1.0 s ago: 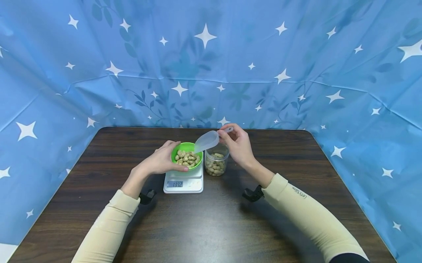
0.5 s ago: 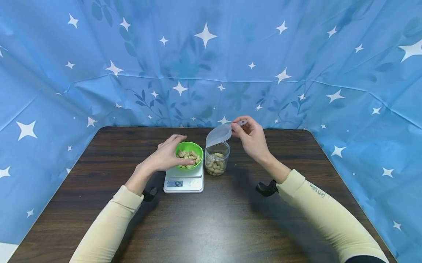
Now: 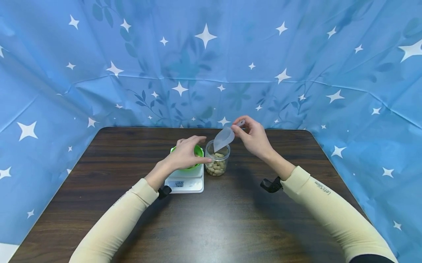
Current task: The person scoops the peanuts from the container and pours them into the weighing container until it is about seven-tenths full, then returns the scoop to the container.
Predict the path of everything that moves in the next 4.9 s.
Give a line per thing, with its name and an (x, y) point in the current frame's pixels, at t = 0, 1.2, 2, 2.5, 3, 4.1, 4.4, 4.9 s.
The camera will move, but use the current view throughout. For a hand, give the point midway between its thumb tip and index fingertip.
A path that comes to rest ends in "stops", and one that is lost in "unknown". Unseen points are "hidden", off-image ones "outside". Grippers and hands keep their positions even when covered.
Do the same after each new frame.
translucent plastic scoop: (226, 136) (214, 150) (215, 150) (216, 148) (218, 145) (221, 148) (223, 147) (227, 142)
right hand: (235, 126) (216, 148) (215, 141) (218, 139) (226, 134) (234, 139) (238, 138) (245, 134)

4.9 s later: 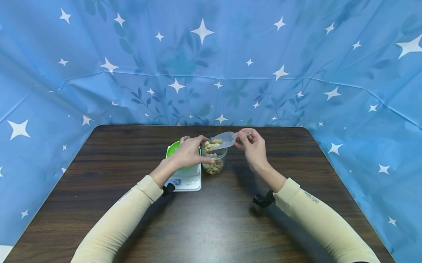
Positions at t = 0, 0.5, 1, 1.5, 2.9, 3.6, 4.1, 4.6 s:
translucent plastic scoop: (225, 140) (223, 140) (224, 140) (226, 139) (215, 136) (206, 137) (209, 133) (222, 132)
left hand: (214, 151) (214, 151) (214, 150) (213, 151) (183, 153) stops
right hand: (242, 132) (240, 133) (243, 135) (246, 134) (232, 129) (220, 127) (223, 123) (237, 121)

